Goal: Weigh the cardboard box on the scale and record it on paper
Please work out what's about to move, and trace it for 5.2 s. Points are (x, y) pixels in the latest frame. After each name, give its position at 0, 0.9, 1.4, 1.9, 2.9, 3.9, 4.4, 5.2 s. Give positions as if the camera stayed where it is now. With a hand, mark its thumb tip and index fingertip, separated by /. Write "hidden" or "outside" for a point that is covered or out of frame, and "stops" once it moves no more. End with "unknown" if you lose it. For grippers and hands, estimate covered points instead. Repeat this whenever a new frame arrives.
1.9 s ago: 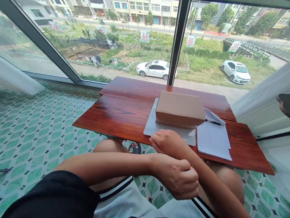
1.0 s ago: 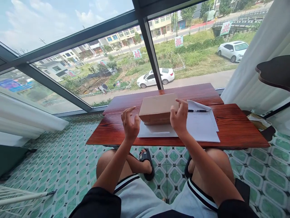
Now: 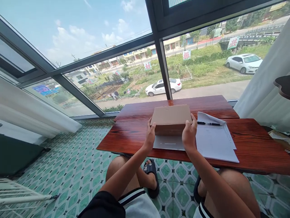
brown cardboard box: (171, 119) (163, 118) (149, 118) (134, 121) (127, 127) stops
left hand: (154, 123)/(153, 117) (144, 122)/(144, 117) (129, 124)/(130, 118) (116, 127)/(117, 122) (111, 133)/(111, 129) (112, 132)/(106, 128) (135, 126)/(132, 115) (221, 166)/(233, 165)
right hand: (188, 121)/(191, 114) (177, 122)/(181, 113) (164, 119)/(167, 110) (150, 120)/(152, 111) (139, 125)/(143, 117) (144, 122)/(146, 113) (183, 108)/(182, 104) (212, 125)/(212, 121)

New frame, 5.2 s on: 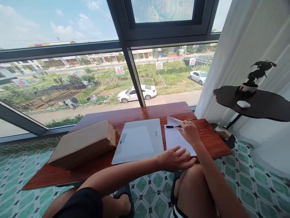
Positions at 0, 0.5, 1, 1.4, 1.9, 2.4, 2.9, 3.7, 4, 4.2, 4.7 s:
left hand: (185, 163)/(193, 160) (189, 165)/(195, 161) (191, 166)/(195, 163) (191, 166)/(195, 163) (191, 165)/(195, 164) (194, 170)/(195, 170) (197, 175)/(197, 175) (197, 176)/(199, 176) stops
right hand: (178, 127)/(178, 124) (182, 131)/(181, 126) (183, 129)/(182, 125) (183, 128)/(183, 127) (182, 124)/(182, 124) (170, 123)/(173, 125) (168, 127)/(171, 131) stops

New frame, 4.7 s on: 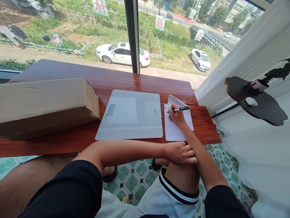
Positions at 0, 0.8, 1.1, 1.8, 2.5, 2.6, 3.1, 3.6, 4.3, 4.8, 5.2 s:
black pen: (179, 110) (179, 109) (178, 110) (174, 111) (175, 105) (175, 105) (174, 106) stops
left hand: (189, 159)/(191, 159) (189, 158)/(191, 159) (189, 158)/(191, 159) (189, 159)/(191, 160) (186, 158)/(188, 157) (187, 158)/(188, 157) (182, 159)/(182, 157) (154, 140)/(154, 141) (111, 117)/(120, 115) (94, 114)/(105, 111) (47, 104)/(65, 98)
right hand: (168, 107)/(172, 112) (169, 108)/(172, 113) (168, 108)/(172, 113) (176, 102)/(177, 101) (179, 108)/(180, 104) (179, 108)/(180, 105) (178, 110)/(178, 107) (179, 105)/(178, 110) (174, 109)/(175, 114) (172, 108)/(175, 113) (152, 99)/(154, 104)

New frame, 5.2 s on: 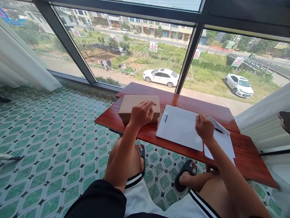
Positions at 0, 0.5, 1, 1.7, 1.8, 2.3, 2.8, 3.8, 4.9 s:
brown cardboard box: (139, 109) (139, 109) (141, 108) (140, 105) (142, 103) (155, 99) (178, 102) (192, 114) (192, 117)
left hand: (150, 108)/(155, 106) (128, 101)/(127, 90) (132, 104)/(121, 99) (128, 101)/(120, 96) (128, 101)/(121, 95) (138, 99)/(135, 92) (156, 103)/(156, 95) (172, 112)/(172, 105) (172, 113)/(172, 108)
right hand: (198, 116)/(198, 121) (164, 106)/(167, 102) (156, 108)/(157, 105) (155, 106)/(156, 101) (156, 106)/(157, 101) (168, 109)/(171, 103) (191, 116)/(193, 108) (205, 125)/(204, 122) (205, 125)/(204, 124)

